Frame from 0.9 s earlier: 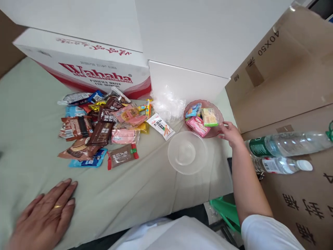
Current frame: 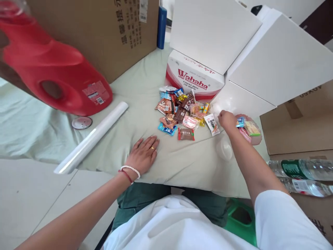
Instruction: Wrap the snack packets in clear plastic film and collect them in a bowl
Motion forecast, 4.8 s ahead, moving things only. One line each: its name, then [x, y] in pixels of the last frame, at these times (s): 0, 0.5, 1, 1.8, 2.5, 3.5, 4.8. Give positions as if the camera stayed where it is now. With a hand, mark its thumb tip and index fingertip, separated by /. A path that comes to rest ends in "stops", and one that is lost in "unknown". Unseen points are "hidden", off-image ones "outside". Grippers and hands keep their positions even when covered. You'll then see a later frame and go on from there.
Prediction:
clear plastic film sheet: [217, 113] [224, 131] [197, 172] [195, 160] [193, 157] [193, 164] [189, 161]
left hand: [156, 150]/[160, 141] [154, 149]/[154, 143] [198, 165]/[191, 161] [185, 163]/[179, 157] [189, 162]/[177, 156] [178, 151]/[171, 150] [168, 162]/[168, 161]
right hand: [218, 117]/[219, 117] [234, 134]/[234, 131] [205, 163]/[202, 161] [207, 158]/[204, 160] [208, 163]/[203, 163] [210, 155]/[210, 157] [203, 147]/[202, 137]

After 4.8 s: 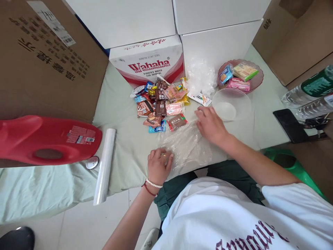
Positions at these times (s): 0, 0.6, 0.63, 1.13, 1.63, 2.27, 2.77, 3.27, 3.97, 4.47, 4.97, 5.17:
clear plastic film sheet: [187, 146] [191, 146] [191, 146] [189, 143] [197, 143] [190, 147] stops
brown snack packet with red ends: [177, 122] [177, 122] [177, 122] [177, 122] [177, 122] [175, 123] [182, 107] [181, 122] [180, 143] stops
red snack packet: hidden hidden hidden hidden hidden hidden hidden hidden hidden hidden [168, 111] [179, 146]
left hand: [171, 156]/[173, 155] [174, 154]/[173, 143] [174, 154]/[173, 143] [159, 159]/[159, 152] [173, 147]/[173, 138] [180, 154]/[173, 140] [181, 154]/[173, 140] [177, 146]/[172, 134] [178, 150]/[172, 136] stops
right hand: [195, 125]/[191, 116] [212, 156]/[206, 152] [211, 152]/[206, 150] [169, 166]/[164, 154] [179, 172]/[172, 157] [181, 122]/[178, 118] [182, 114]/[183, 111] unknown

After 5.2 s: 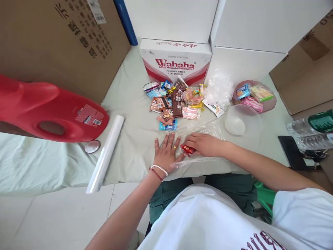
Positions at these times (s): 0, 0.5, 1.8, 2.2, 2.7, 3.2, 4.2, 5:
clear plastic film sheet: [200, 147] [200, 147] [200, 147] [200, 147] [200, 147] [200, 147] [196, 143] [194, 141]
brown snack packet with red ends: [189, 152] [194, 152] [214, 126] [197, 150] [199, 149] [205, 149] hidden hidden
red snack packet: [187, 149] [192, 148] [218, 124] [196, 147] [197, 147] [203, 146] [196, 146] [206, 145]
left hand: [184, 153]/[180, 138] [185, 154]/[176, 136] [180, 149]/[178, 136] [180, 149]/[178, 136] [180, 149]/[177, 136] [167, 170]/[182, 154] [188, 168]/[198, 163] [196, 153]/[202, 146]
right hand: [193, 151]/[187, 145] [197, 156]/[188, 146] [212, 136]/[210, 122] [197, 156]/[193, 142] [202, 154]/[198, 141] [210, 158]/[204, 145] [198, 146]/[194, 146] [201, 134]/[199, 135]

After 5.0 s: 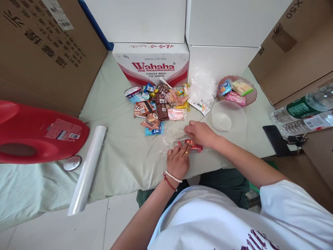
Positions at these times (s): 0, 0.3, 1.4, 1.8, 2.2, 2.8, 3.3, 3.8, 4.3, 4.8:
clear plastic film sheet: [182, 142] [188, 144] [190, 142] [187, 141] [178, 143] [189, 144] [214, 137] [232, 86] [233, 87] [235, 88]
brown snack packet with red ends: hidden hidden hidden hidden hidden [188, 144] [211, 137] hidden hidden hidden
red snack packet: [194, 145] [189, 144] [187, 142] [186, 141] [177, 142] [188, 140] [212, 135] hidden hidden hidden
left hand: [186, 154]/[191, 146] [179, 159]/[187, 154] [189, 155]/[194, 144] [189, 153]/[194, 144] [177, 163]/[186, 156] [172, 162]/[167, 150] [184, 158]/[182, 150] [159, 168]/[164, 163] [161, 168]/[165, 163] [154, 170]/[156, 167]
right hand: [188, 134]/[187, 136] [192, 154]/[181, 150] [205, 143]/[204, 136] [198, 140]/[196, 141] [175, 144]/[178, 142] [193, 141]/[187, 138] [219, 133]/[214, 127] [229, 84]/[228, 82] [216, 83]/[210, 83] [208, 79]/[209, 80]

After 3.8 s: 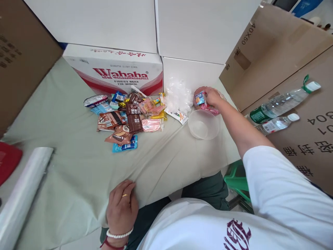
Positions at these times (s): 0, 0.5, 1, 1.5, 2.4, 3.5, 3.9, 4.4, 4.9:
clear plastic film sheet: hidden [184, 97] [178, 99] [173, 159] [173, 158] [160, 165] [164, 153] [151, 161] [149, 159]
left hand: [131, 191]/[137, 184] [133, 191]/[139, 184] [123, 196]/[125, 192] [150, 159]/[161, 148] [177, 166]/[169, 160] [142, 182]/[141, 173] [143, 166]/[145, 165] [127, 166]/[132, 172] [120, 170]/[120, 170]
right hand: [204, 93]/[203, 92] [191, 93]/[186, 92] [182, 90]/[184, 91] [185, 152]/[186, 150] [177, 158]/[174, 158] [175, 154]/[180, 152] [184, 147]/[184, 143] [162, 156]/[167, 155] [166, 167]/[159, 169]

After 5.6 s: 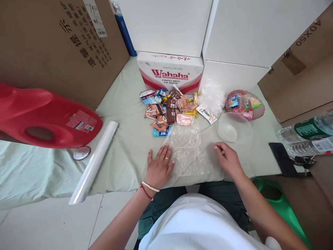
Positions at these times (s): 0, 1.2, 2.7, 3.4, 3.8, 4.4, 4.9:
clear plastic film sheet: [187, 149] [196, 149] [192, 154] stops
pink-orange snack packet: [186, 103] [186, 103] [186, 103] [184, 101] [186, 103] [187, 151] [189, 152]
left hand: [172, 161]/[173, 148] [175, 168]/[173, 153] [178, 156]/[173, 140] [179, 156]/[174, 141] [178, 156]/[174, 141] [177, 157]/[171, 140] [175, 160]/[169, 142]
right hand: [214, 149]/[211, 149] [193, 162]/[188, 157] [188, 174]/[183, 172] [188, 103]/[179, 96] [188, 105]/[188, 100] [187, 162]/[184, 148] [192, 156]/[187, 147]

